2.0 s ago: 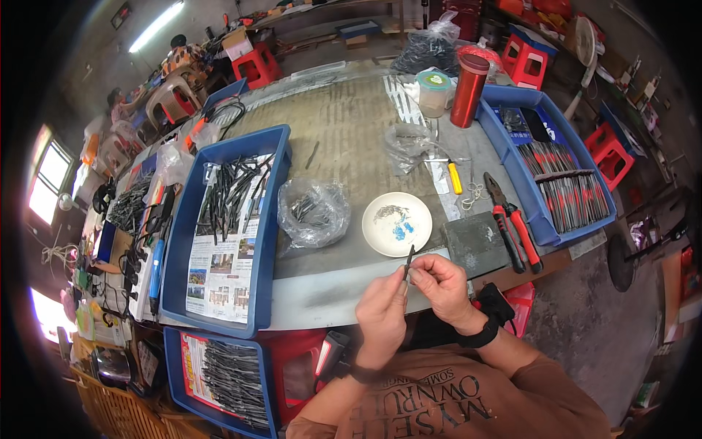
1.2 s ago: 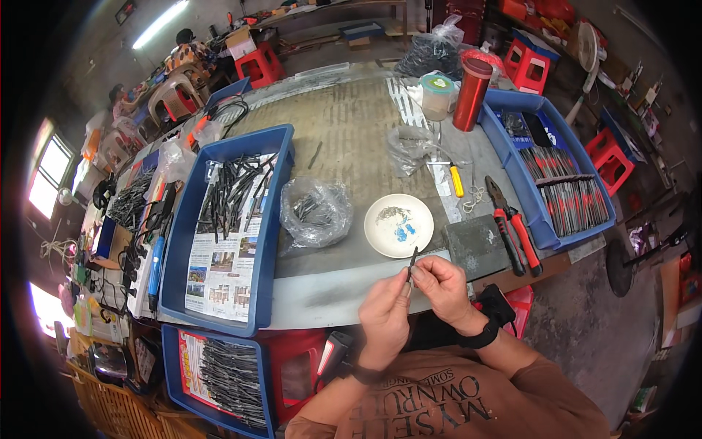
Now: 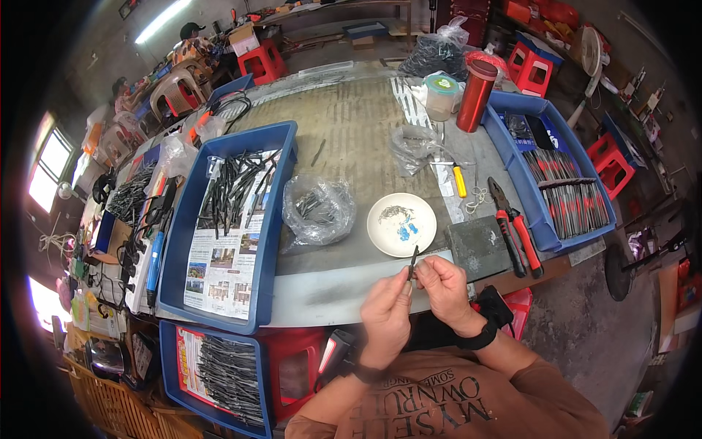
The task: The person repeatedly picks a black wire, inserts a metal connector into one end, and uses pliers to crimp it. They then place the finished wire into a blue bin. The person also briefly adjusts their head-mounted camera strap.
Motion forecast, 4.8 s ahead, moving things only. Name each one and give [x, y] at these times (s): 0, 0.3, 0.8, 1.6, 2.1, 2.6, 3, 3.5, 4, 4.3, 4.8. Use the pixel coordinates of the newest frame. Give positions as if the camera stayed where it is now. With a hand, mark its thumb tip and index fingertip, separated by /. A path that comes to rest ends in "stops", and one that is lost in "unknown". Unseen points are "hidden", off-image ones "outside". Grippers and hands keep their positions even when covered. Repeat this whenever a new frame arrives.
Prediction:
black wire-like stick: [412, 264] [413, 265] [413, 265] [413, 267] [419, 270] [422, 269] [428, 265] [451, 267] [452, 255] stops
left hand: [409, 287]/[407, 269] [409, 287]/[407, 271] [409, 290]/[407, 269] [409, 289]/[408, 270] [412, 288]/[412, 270] [418, 289]/[417, 272] [421, 285]/[422, 269] [439, 281]/[444, 266] [444, 274]/[447, 256] [445, 271]/[448, 256] [447, 269]/[447, 257]
right hand: [417, 265]/[414, 273] [415, 272]/[413, 275] [418, 261]/[422, 262] [416, 264]/[421, 264] [417, 275]/[422, 277] [422, 274]/[426, 274] [431, 271]/[435, 275] [452, 269]/[454, 272] [509, 245]/[515, 232] [515, 260]/[521, 238] [523, 258]/[525, 232]

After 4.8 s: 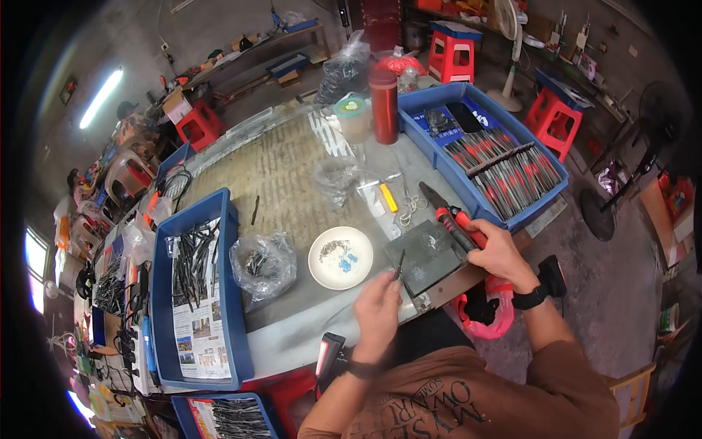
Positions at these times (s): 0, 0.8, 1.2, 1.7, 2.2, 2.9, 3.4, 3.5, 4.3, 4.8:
black wire-like stick: [398, 267] [424, 232] [426, 232] [429, 232] [429, 234] [429, 235] [406, 240] [399, 249] [373, 289] [380, 295]
red and black pliers: [454, 221] [461, 226] [460, 224] [469, 211] [469, 213] [461, 226] [454, 212] [450, 215] stops
left hand: [396, 286]/[394, 275] [424, 242]/[420, 234] [426, 240]/[420, 231] [428, 241]/[423, 234] [428, 243]/[424, 234] [428, 244]/[423, 234] [408, 252]/[405, 245] [402, 261]/[398, 253] [379, 303]/[376, 295] [382, 312]/[375, 304]
right hand: [473, 250]/[469, 224] [495, 269]/[486, 221] [502, 268]/[487, 224] [508, 262]/[497, 218] [504, 266]/[488, 224] [495, 271]/[485, 234] [472, 246]/[473, 218] [467, 247]/[469, 219] [401, 288]/[397, 278] [382, 298]/[388, 299]

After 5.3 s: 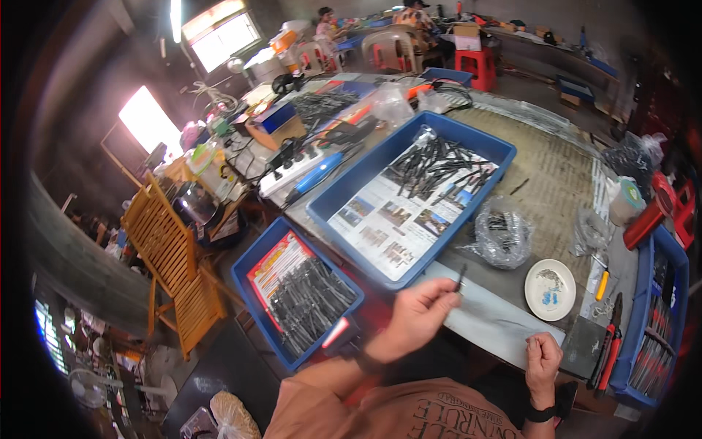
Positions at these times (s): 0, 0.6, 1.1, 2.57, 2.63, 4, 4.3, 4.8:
black wire-like stick: [460, 281] [274, 262] hidden hidden hidden hidden hidden hidden
left hand: [456, 299]/[457, 288] [279, 269]/[280, 274] [286, 288]/[286, 294] [433, 199]/[430, 200] [433, 198]/[430, 199] [509, 342]/[514, 336] [508, 323]/[510, 324] [506, 329]/[507, 328]
right hand: [532, 340]/[532, 345] [530, 337]/[530, 342] [532, 337]/[531, 342] [520, 342]/[521, 344] [520, 342]/[521, 344] [513, 351]/[517, 343] [563, 319]/[566, 315] [563, 300]/[562, 300]

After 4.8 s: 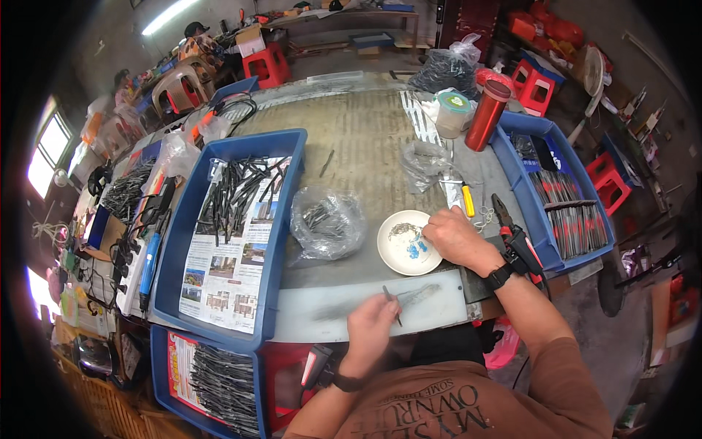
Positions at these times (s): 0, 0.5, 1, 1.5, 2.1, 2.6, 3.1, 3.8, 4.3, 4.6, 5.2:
black wire-like stick: [392, 305] [395, 306] [394, 299] [402, 302] [405, 303] [406, 305] [406, 304] [375, 294] [379, 300] stops
left hand: [394, 304]/[395, 301] [397, 306]/[397, 302] [397, 302]/[400, 299] [405, 307]/[406, 299] [409, 308]/[405, 302] [408, 310]/[407, 304] [407, 311]/[406, 305] [379, 301]/[382, 296] [379, 306]/[380, 302] stops
right hand: [435, 238]/[435, 239] [430, 235]/[428, 236] [414, 284]/[417, 284] [409, 294]/[414, 294] [415, 297]/[413, 295] [413, 293]/[419, 291] [419, 287]/[416, 289] [404, 242]/[403, 238] [349, 223]/[343, 221] [352, 222]/[347, 222] [348, 227]/[346, 227]

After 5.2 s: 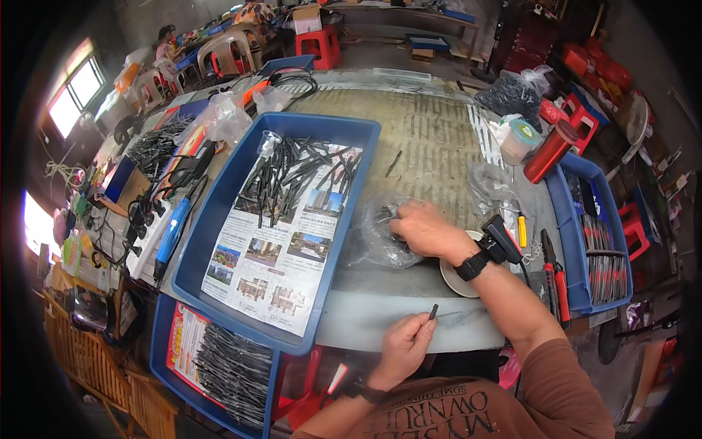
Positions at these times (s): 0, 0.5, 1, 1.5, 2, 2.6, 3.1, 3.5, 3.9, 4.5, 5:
black wire-like stick: [431, 316] [432, 316] [421, 310] [430, 305] [448, 313] [460, 333] [468, 335] [468, 335] [464, 336] [466, 338] [463, 323]
small metal connector: hidden [390, 207] [422, 242] [448, 311] [459, 320] [482, 318] [481, 321] [480, 321] [475, 325] [475, 330] [474, 307]
left hand: [431, 325]/[432, 319] [433, 321]/[432, 317] [425, 320]/[428, 313] [435, 312]/[438, 308] [453, 320]/[456, 317] [463, 340]/[464, 335] [465, 343]/[466, 337] [466, 343]/[467, 337] [462, 344]/[462, 338] [462, 345]/[462, 340] [461, 336]/[462, 332]
right hand: [406, 234]/[403, 233] [395, 212]/[397, 212] [421, 235]/[419, 236] [452, 307]/[451, 299] [465, 320]/[459, 312] [486, 312]/[482, 306] [487, 313]/[481, 307] [486, 313]/[480, 307] [478, 319]/[473, 312] [476, 321]/[472, 316] [494, 302]/[485, 294]

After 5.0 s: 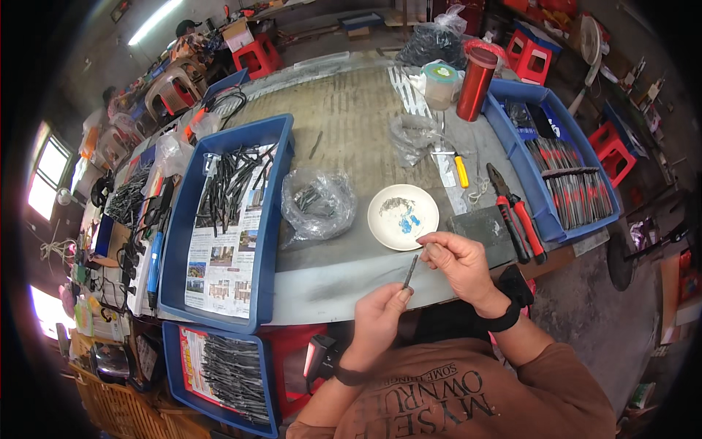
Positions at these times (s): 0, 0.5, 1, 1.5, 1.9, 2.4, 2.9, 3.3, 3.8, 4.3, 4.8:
black wire-like stick: [408, 279] [388, 262] [391, 277] [393, 285] [392, 278] [394, 274] [394, 273] [387, 267] [377, 255] [393, 258] [404, 256]
small metal connector: [416, 260] [392, 246] [395, 264] [398, 272] [398, 264] [399, 259] [399, 257] [390, 252] [379, 238] [401, 240] [409, 239]
left hand: [407, 292]/[411, 289] [386, 276]/[389, 278] [388, 291]/[391, 288] [390, 298]/[392, 294] [391, 290]/[394, 286] [391, 288]/[394, 284] [392, 287]/[395, 283] [387, 281]/[392, 280] [378, 273]/[380, 261] [391, 273]/[387, 258] [400, 277]/[397, 257]
right hand: [428, 249]/[419, 243] [463, 130]/[460, 128] [432, 129]/[431, 128] [432, 137]/[433, 137] [407, 149]/[409, 150] [401, 176]/[401, 176] [403, 178]/[404, 179] [401, 176]/[402, 177] [408, 214]/[408, 213] [411, 259]/[410, 256] [412, 262]/[409, 258]

